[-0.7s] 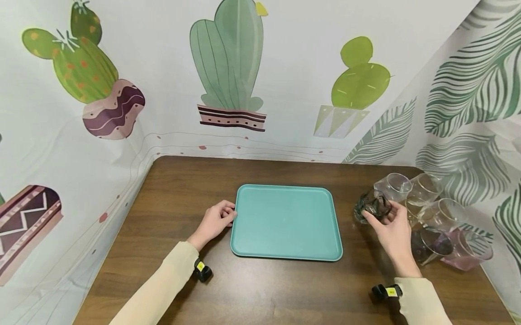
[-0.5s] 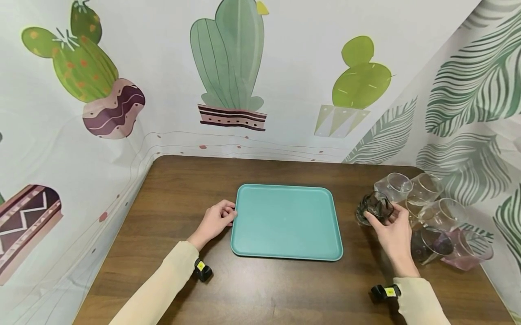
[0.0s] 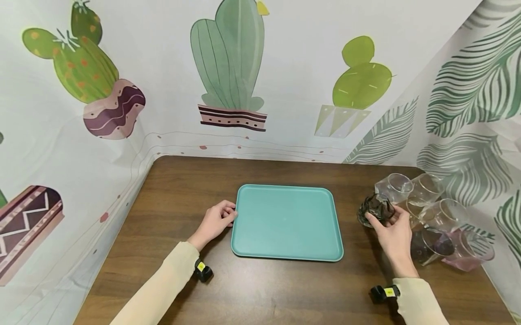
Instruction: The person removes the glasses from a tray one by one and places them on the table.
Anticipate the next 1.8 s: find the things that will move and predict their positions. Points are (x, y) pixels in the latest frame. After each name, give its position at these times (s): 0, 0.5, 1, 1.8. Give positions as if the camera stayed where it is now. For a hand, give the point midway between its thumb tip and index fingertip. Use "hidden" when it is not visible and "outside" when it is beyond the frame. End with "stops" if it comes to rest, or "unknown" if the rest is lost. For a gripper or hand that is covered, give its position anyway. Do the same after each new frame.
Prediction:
right hand: (384, 210) (383, 212) (380, 220) unknown

